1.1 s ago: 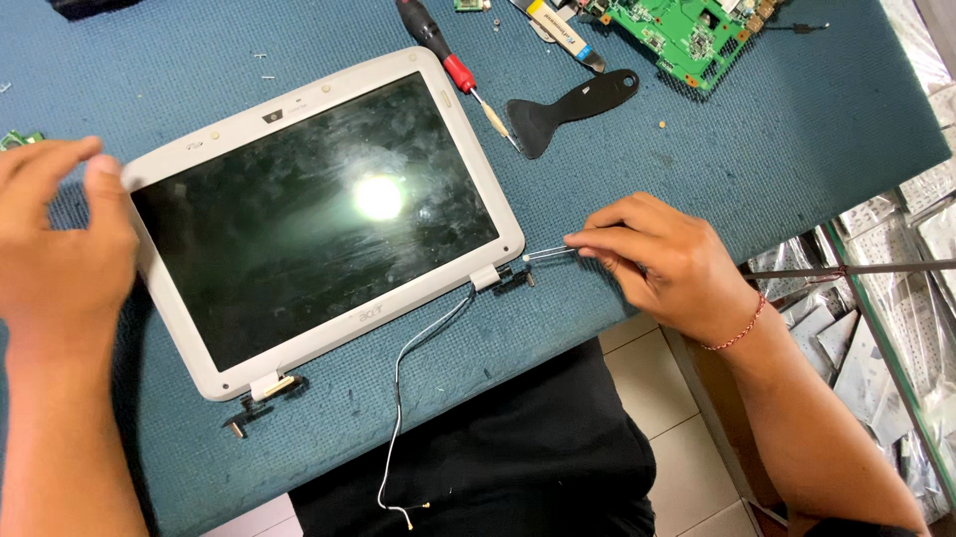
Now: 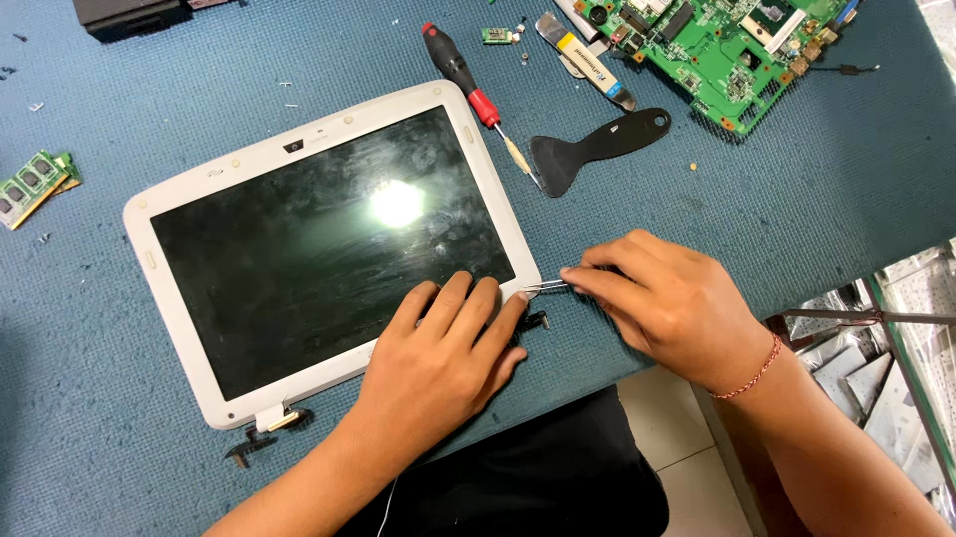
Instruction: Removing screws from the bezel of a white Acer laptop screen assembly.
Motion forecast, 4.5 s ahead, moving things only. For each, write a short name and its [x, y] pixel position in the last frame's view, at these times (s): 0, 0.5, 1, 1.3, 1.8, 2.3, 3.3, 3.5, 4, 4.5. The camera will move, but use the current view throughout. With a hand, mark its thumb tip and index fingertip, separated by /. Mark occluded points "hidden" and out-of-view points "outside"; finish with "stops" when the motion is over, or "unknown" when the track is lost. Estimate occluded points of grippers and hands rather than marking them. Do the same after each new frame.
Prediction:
metal tweezers: [565, 283] [572, 281] [574, 281] [569, 282] [577, 278] [621, 238] [741, 176] stops
left hand: [524, 343]/[518, 296] [528, 344]/[521, 295] [528, 343]/[525, 293] [529, 345]/[524, 292] [513, 329]/[519, 289] [509, 357]/[523, 291] [522, 357]/[510, 299] [522, 356]/[510, 301] [522, 360]/[519, 296] [521, 366]/[525, 294]
right hand: [591, 280]/[569, 273] [596, 284]/[577, 272] [600, 281]/[580, 270] [595, 282]/[574, 273] [606, 281]/[586, 272] [643, 239]/[630, 230] [765, 177]/[748, 173] [769, 177]/[750, 174] [759, 181]/[746, 173] [756, 175]/[745, 170]

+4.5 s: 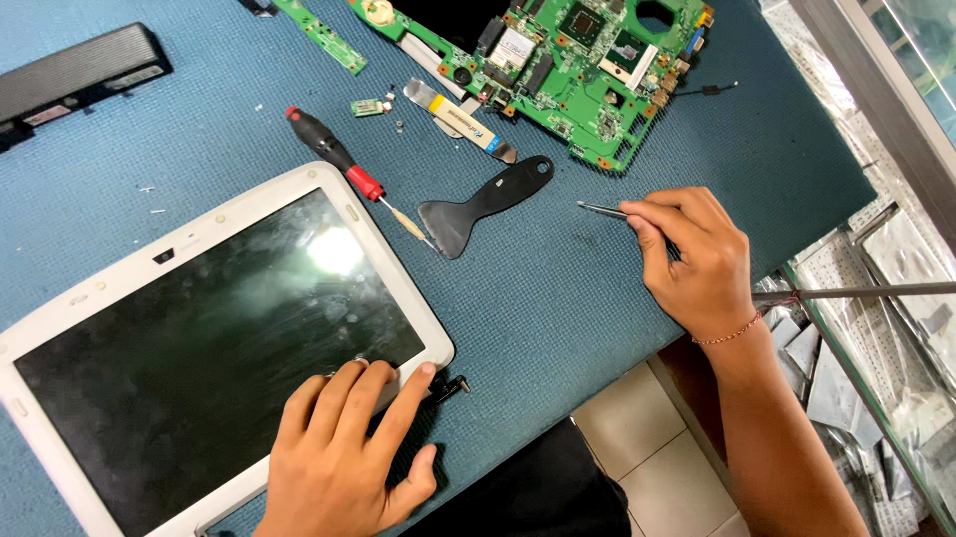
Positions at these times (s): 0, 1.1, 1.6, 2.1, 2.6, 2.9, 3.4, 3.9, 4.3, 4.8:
white Acer laptop screen assembly: [221, 362] [221, 362] [221, 362] [221, 362] [221, 362] [221, 362] [221, 362] [221, 362] [221, 362] [227, 338]
metal tweezers: [617, 213] outside outside [189, 497] [206, 482] [214, 455] [239, 420] [234, 422] [396, 253] [409, 217]
tiny beige rubber screw cover: [580, 203] outside hidden hidden hidden hidden hidden hidden hidden hidden
left hand: [432, 448]/[428, 368] outside outside outside outside outside outside outside outside outside/[63, 426]
right hand: [634, 210]/[623, 207] [160, 528]/outside [173, 521]/[145, 536] [218, 476]/[185, 488] [235, 463]/[199, 478] [239, 438]/[207, 445] [254, 406]/[236, 413] [249, 408]/[231, 415] [353, 291]/[388, 247] [369, 277]/[362, 223]

